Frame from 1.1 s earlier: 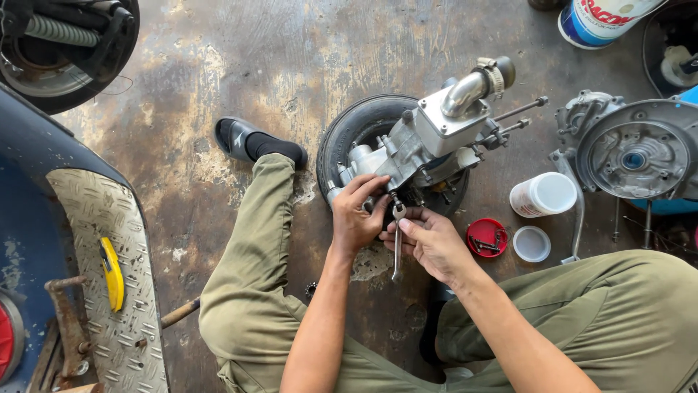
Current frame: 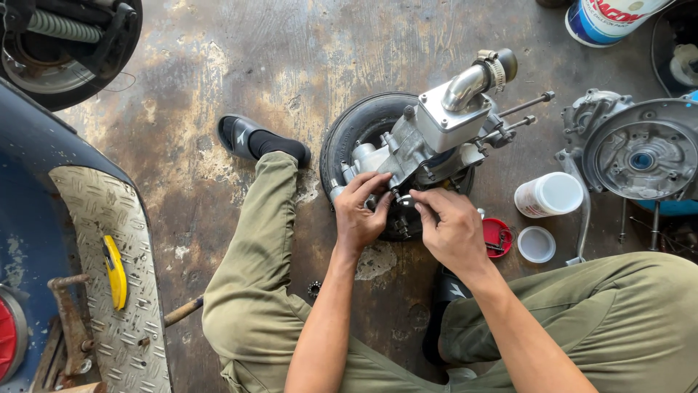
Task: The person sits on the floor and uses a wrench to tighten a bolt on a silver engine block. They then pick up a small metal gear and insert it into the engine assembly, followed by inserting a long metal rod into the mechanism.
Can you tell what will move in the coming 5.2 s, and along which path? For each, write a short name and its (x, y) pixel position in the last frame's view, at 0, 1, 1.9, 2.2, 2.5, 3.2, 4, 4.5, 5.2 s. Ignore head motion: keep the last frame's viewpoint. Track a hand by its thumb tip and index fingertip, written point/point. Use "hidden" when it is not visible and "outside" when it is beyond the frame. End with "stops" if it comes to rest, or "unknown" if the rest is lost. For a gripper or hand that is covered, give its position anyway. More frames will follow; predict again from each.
silver wrench: (441, 207) (447, 199) (438, 213) (445, 210) (445, 228) (423, 227) (415, 244) (422, 224) (413, 215)
right hand: (418, 202)/(408, 195) (417, 198)/(405, 191) (415, 205)/(405, 198) (416, 203)/(407, 194) (415, 212)/(412, 203) (405, 210)/(401, 203) (405, 207)/(397, 207) (396, 201)/(403, 203) (390, 203)/(404, 209)

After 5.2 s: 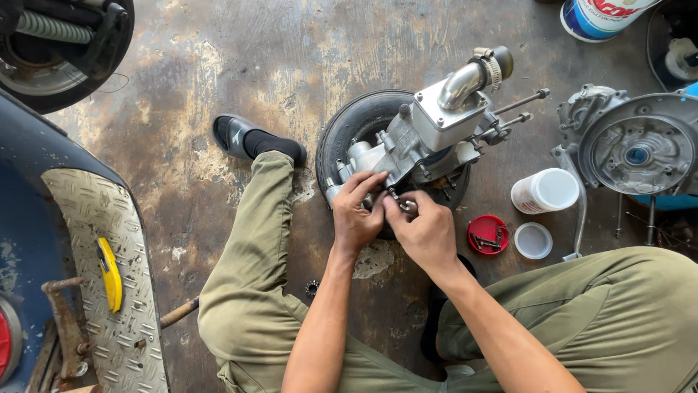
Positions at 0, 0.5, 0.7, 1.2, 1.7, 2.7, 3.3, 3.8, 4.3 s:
silver wrench: (411, 213) (412, 211) (410, 231) (407, 214) (411, 209) stops
right hand: (388, 201)/(402, 207) (400, 199)/(398, 209) (402, 196)/(394, 208) (394, 213)/(391, 214) (396, 197)/(393, 209) stops

